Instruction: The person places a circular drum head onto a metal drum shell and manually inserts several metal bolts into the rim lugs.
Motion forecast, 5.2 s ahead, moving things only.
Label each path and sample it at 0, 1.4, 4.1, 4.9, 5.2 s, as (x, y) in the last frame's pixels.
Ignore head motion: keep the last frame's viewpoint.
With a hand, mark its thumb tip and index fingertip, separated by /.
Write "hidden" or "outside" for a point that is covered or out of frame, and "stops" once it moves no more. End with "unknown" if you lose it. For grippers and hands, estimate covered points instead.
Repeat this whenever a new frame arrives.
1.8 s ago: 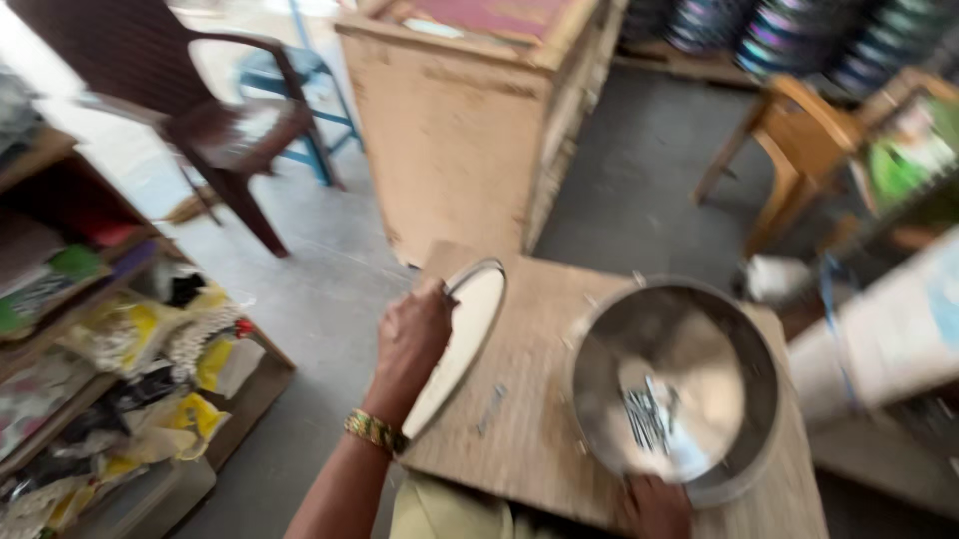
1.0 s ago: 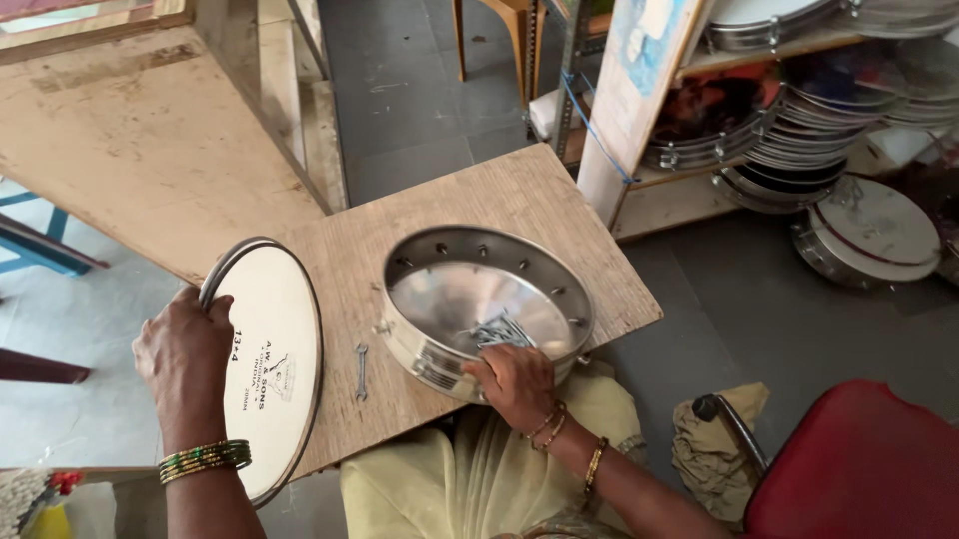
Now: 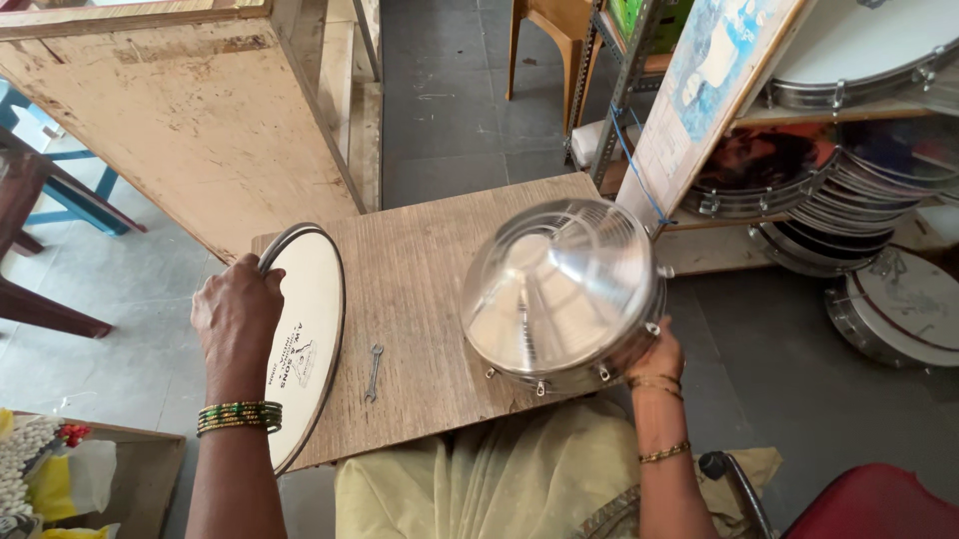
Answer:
white drum head with metal rim: (297, 344) (261, 357) hidden (213, 429) (220, 438)
steel drum shell with lugs: (562, 296) (455, 212) (375, 264) stops
bunch of metal hook bolts: hidden (490, 308) (569, 292) (556, 304) (556, 304)
left hand: (280, 271)/(261, 282) (224, 283)/(208, 297) unknown
right hand: (667, 319)/(641, 308) (483, 190)/(480, 181) (549, 322)/(551, 298) (519, 315)/(540, 281) (411, 357)/(413, 340)

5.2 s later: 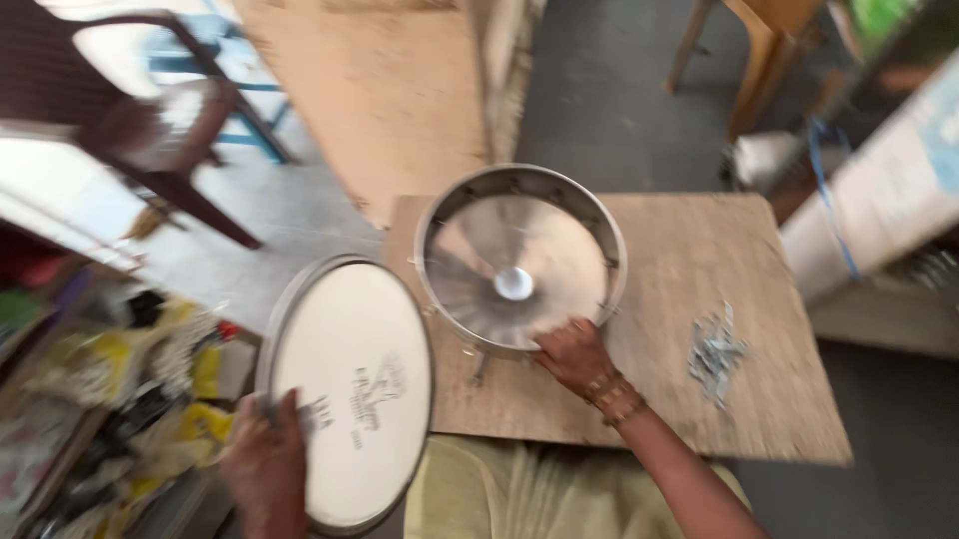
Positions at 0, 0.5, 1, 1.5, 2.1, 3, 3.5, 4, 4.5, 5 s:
white drum head with metal rim: (348, 392) (330, 402) (316, 442) (373, 413) (545, 346) (547, 310) stops
steel drum shell with lugs: (520, 260) (539, 316) (564, 339) (550, 332) (550, 332) (550, 332) (550, 332) (545, 334) (540, 322) (544, 323)
left hand: (286, 391)/(255, 406) (277, 394)/(264, 398) (247, 459)/(248, 471) (182, 508)/(213, 492) (418, 333)/(420, 319) (441, 305)/(435, 291) (440, 304)/(433, 281) (440, 303)/(437, 281) (441, 302)/(436, 278) (441, 316)/(433, 293)
right hand: (529, 360)/(533, 342) (537, 402)/(556, 400) (572, 414)/(582, 393) (557, 348)/(539, 340) (673, 328)/(672, 318) (659, 287)/(657, 280) (660, 289)/(666, 271) (663, 297)/(662, 279) (666, 300)/(671, 282) (700, 290)/(699, 281)

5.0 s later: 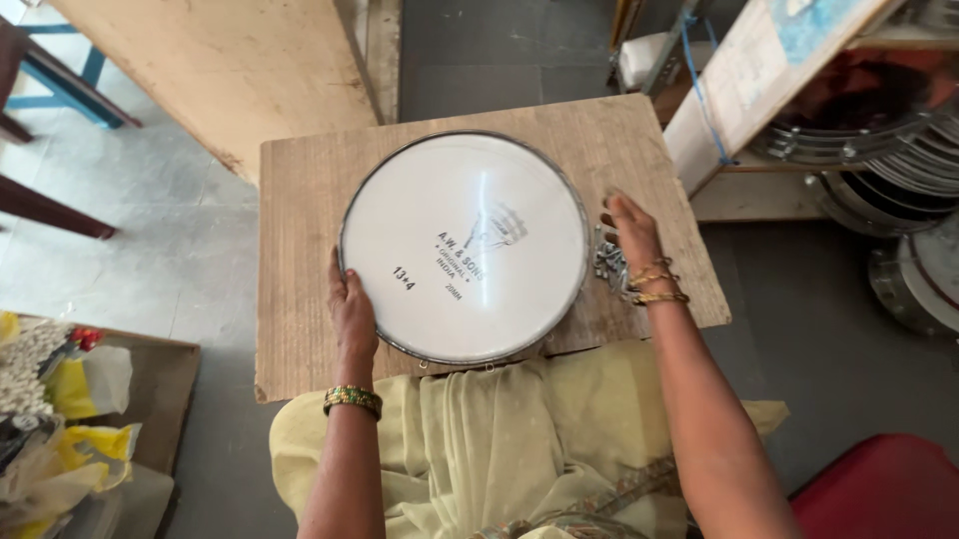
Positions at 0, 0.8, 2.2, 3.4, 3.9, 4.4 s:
single metal hook bolt: hidden (614, 277) (522, 356) (526, 349) (525, 351) (518, 352)
left hand: (351, 270)/(337, 246) (403, 336)/(359, 322) (442, 371)/(442, 363) (525, 356)/(519, 348) stops
right hand: (612, 201)/(610, 193) (609, 275)/(624, 278) (528, 360)/(532, 348) (628, 307)/(634, 300) (590, 316)/(590, 311) (523, 361)/(516, 356)

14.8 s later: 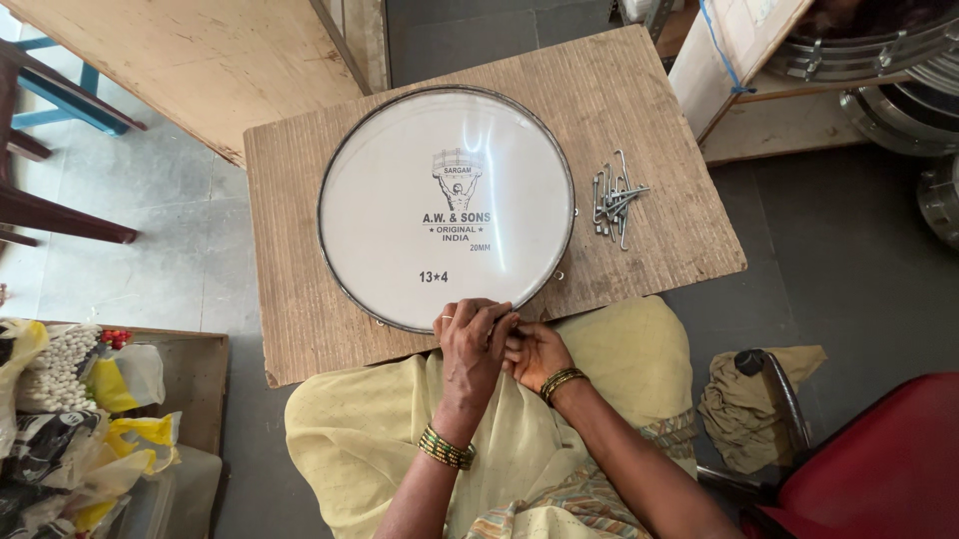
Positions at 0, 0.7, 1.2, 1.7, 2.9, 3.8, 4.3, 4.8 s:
single metal hook bolt: (514, 308) (514, 311) (518, 313) (517, 311) (517, 312) (502, 319) (389, 330) (321, 182)
left hand: (513, 318)/(507, 305) (514, 321)/(509, 308) (517, 323)/(512, 311) (517, 324)/(511, 312) (516, 324)/(511, 311) (576, 321)/(569, 311) (499, 371)/(485, 358) (341, 349)/(325, 335)
right hand: (520, 316)/(517, 330) (519, 318)/(517, 330) (521, 318)/(515, 327) (526, 321)/(519, 328) (518, 318)/(514, 325) (522, 333)/(529, 308) (541, 320)/(537, 314) (539, 316)/(548, 290)

